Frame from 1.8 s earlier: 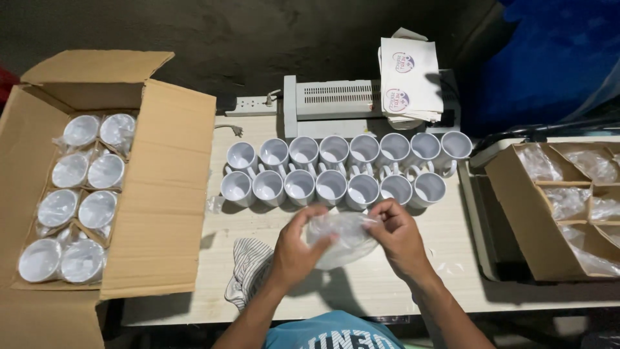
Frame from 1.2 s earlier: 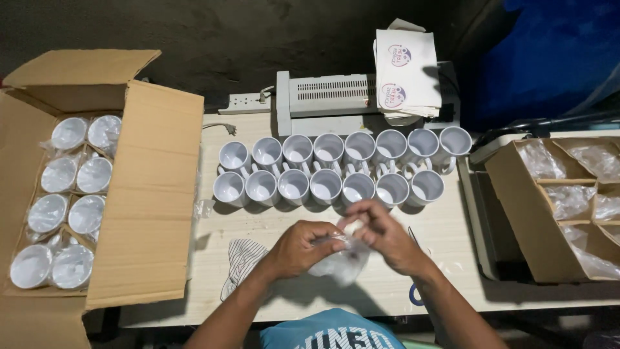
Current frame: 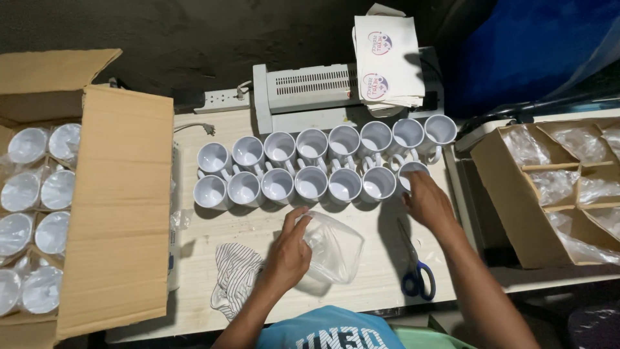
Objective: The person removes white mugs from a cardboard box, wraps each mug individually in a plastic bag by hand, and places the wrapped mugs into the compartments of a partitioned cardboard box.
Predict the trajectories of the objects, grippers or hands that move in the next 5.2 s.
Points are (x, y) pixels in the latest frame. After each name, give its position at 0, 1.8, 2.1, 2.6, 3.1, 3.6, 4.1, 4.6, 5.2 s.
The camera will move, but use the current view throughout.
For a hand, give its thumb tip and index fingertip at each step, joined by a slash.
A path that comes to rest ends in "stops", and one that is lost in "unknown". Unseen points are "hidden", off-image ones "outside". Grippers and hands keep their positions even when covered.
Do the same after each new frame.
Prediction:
white ceramic mug: (413, 178) (376, 216) (381, 209) (360, 242) (335, 252) (336, 261) (327, 251) (334, 247) (333, 265)
clear plastic bag: (331, 248) (374, 220) (377, 215) (370, 253) (348, 250) (340, 251) (330, 238) (334, 240) (332, 257)
left hand: (303, 243)/(309, 217) (342, 258)/(340, 240) (357, 280)/(360, 273) (343, 246)/(339, 202) (320, 227)/(336, 221) (305, 229)/(335, 234) (304, 222)/(333, 222) (312, 228)/(341, 230) (314, 234)/(348, 244)
right hand: (401, 193)/(401, 174) (362, 240)/(367, 215) (376, 239)/(370, 226) (355, 276)/(361, 248) (341, 284)/(341, 269) (381, 217)/(380, 203) (349, 275)/(350, 258) (341, 285)/(349, 192) (336, 305)/(337, 264)

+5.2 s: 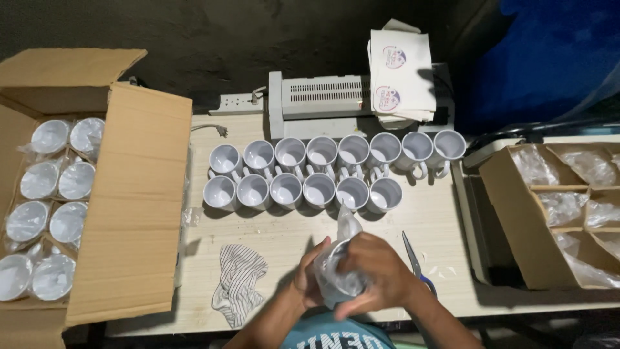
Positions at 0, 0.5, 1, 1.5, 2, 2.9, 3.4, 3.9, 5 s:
white ceramic mug: (341, 271) (310, 283) (218, 296) (25, 265) (35, 240) (82, 236) stops
clear plastic bag: (340, 264) (309, 270) (212, 286) (13, 255) (33, 238) (82, 236) stops
left hand: (322, 240)/(355, 252) (285, 256)/(313, 248) (160, 294)/(208, 258) (8, 332)/outside outside (10, 242)/outside (37, 252)/(35, 236) (68, 205)/(72, 195) (72, 201)/(74, 189)
right hand: (343, 311)/(346, 270) (324, 311)/(318, 298) outside/(214, 314) (9, 277)/(52, 196) (43, 243)/(12, 214) (38, 228)/(28, 215) (334, 239)/(338, 235) (336, 239)/(338, 231) (254, 264)/(264, 236)

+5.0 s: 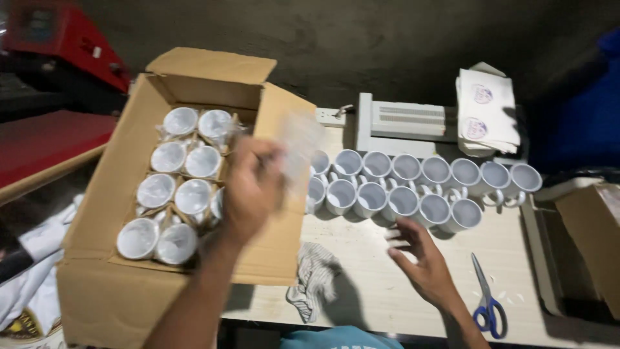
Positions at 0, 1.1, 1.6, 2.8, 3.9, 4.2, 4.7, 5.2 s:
white ceramic mug: (464, 214) (464, 214) (464, 214) (481, 230) (450, 236) (480, 237) (481, 234) (520, 227)
clear plastic bag: (298, 150) (473, 291) (464, 256) (445, 254) (456, 235) (482, 238) (491, 235) (507, 241)
left hand: (280, 162)/(282, 152) (460, 284)/(477, 253) (461, 285)/(445, 273) (412, 249)/(420, 221) (479, 286)/(507, 276) (453, 264)/(467, 256) (480, 273)/(480, 269) (471, 291)/(469, 291)
right hand: (390, 249)/(395, 225) (482, 284)/(480, 276) (473, 261)/(475, 249) (469, 243)/(473, 240) (444, 278)/(441, 265) (491, 257)/(475, 234) (468, 262)/(479, 241) (495, 254)/(502, 228)

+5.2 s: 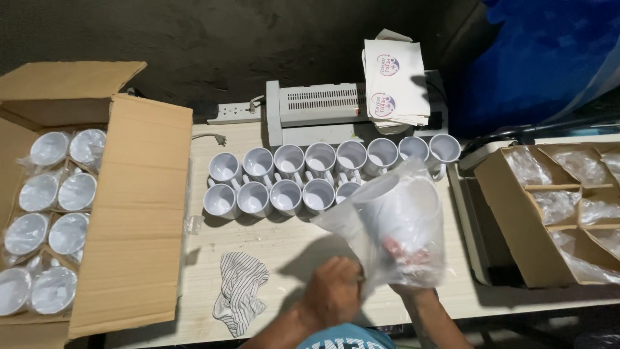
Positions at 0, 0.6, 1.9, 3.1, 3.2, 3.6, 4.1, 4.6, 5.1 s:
white ceramic mug: (402, 211) (364, 256) (330, 243) (312, 281) (295, 278) (223, 288) outside outside (86, 185)
clear plastic bag: (392, 228) (375, 268) (336, 252) (308, 273) (293, 271) (223, 279) outside outside (84, 186)
left hand: (356, 288)/(353, 289) (340, 225)/(351, 207) (307, 226)/(335, 224) (286, 247)/(320, 250) (272, 248)/(303, 247) (186, 284)/(215, 243) outside outside/(31, 155) (69, 177)/(84, 177)
right hand: (380, 244)/(393, 212) (363, 282)/(375, 241) (352, 288)/(351, 216) (300, 336)/(317, 293) (281, 332)/(294, 286) (239, 335)/(239, 301) (27, 271)/(43, 189) outside (53, 177)/(90, 148)

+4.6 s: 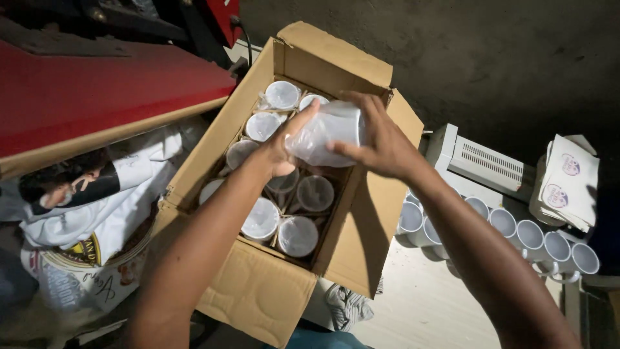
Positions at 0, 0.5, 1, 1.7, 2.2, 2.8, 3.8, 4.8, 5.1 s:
white ceramic mug: (329, 134) (330, 148) (323, 159) (327, 159) (327, 159) (327, 159) hidden hidden hidden
white ceramic mug: (490, 258) (490, 258) (490, 258) (490, 258) (490, 258) (490, 258) (490, 258) (482, 269) (519, 298)
clear plastic bag: (324, 135) (329, 148) (323, 159) (327, 159) (327, 159) (327, 159) hidden hidden hidden
clear plastic bag: (339, 123) (339, 123) (339, 123) (338, 119) (389, 164) (536, 288) (502, 304) (483, 304) (480, 301)
left hand: (312, 99)/(338, 111) (307, 132)/(306, 135) (301, 143)/(308, 135) (308, 141)/(311, 131) (384, 162)/(380, 132) (538, 310)/(547, 257) (499, 288)/(500, 271) (455, 293)/(463, 271) (455, 289)/(462, 266)
right hand: (332, 148)/(348, 94) (314, 130)/(327, 115) (307, 148)/(328, 131) (340, 117)/(342, 112) (428, 155)/(429, 136) (576, 294)/(574, 276) (492, 346)/(505, 295) (474, 280)/(477, 280) (517, 310)/(513, 304)

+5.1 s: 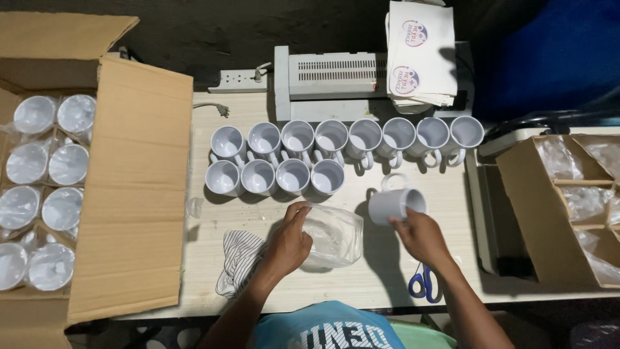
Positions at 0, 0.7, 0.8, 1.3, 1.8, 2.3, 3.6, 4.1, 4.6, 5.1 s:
white ceramic mug: (395, 207) (342, 210) (353, 218) (380, 197) (376, 204) (372, 215) (335, 245) (341, 249) (331, 278) (258, 264)
clear plastic bag: (331, 236) (342, 211) (359, 222) (391, 207) (390, 220) (398, 235) (339, 255) (345, 249) (326, 284) (210, 294)
left hand: (305, 234)/(309, 206) (364, 250)/(379, 221) (387, 275)/(405, 256) (348, 236)/(352, 221) (399, 289)/(407, 280) (358, 225)/(349, 190) (316, 232)/(342, 236) (328, 245)/(354, 249) (309, 247)/(341, 257) (167, 290)/(209, 259)
right hand: (390, 222)/(392, 215) (353, 264)/(351, 254) (361, 261)/(356, 248) (391, 238)/(387, 217) (372, 238)/(385, 208) (359, 251)/(369, 215) (367, 255)/(368, 223) (355, 292)/(372, 215) (342, 283)/(340, 267) outside/(227, 317)

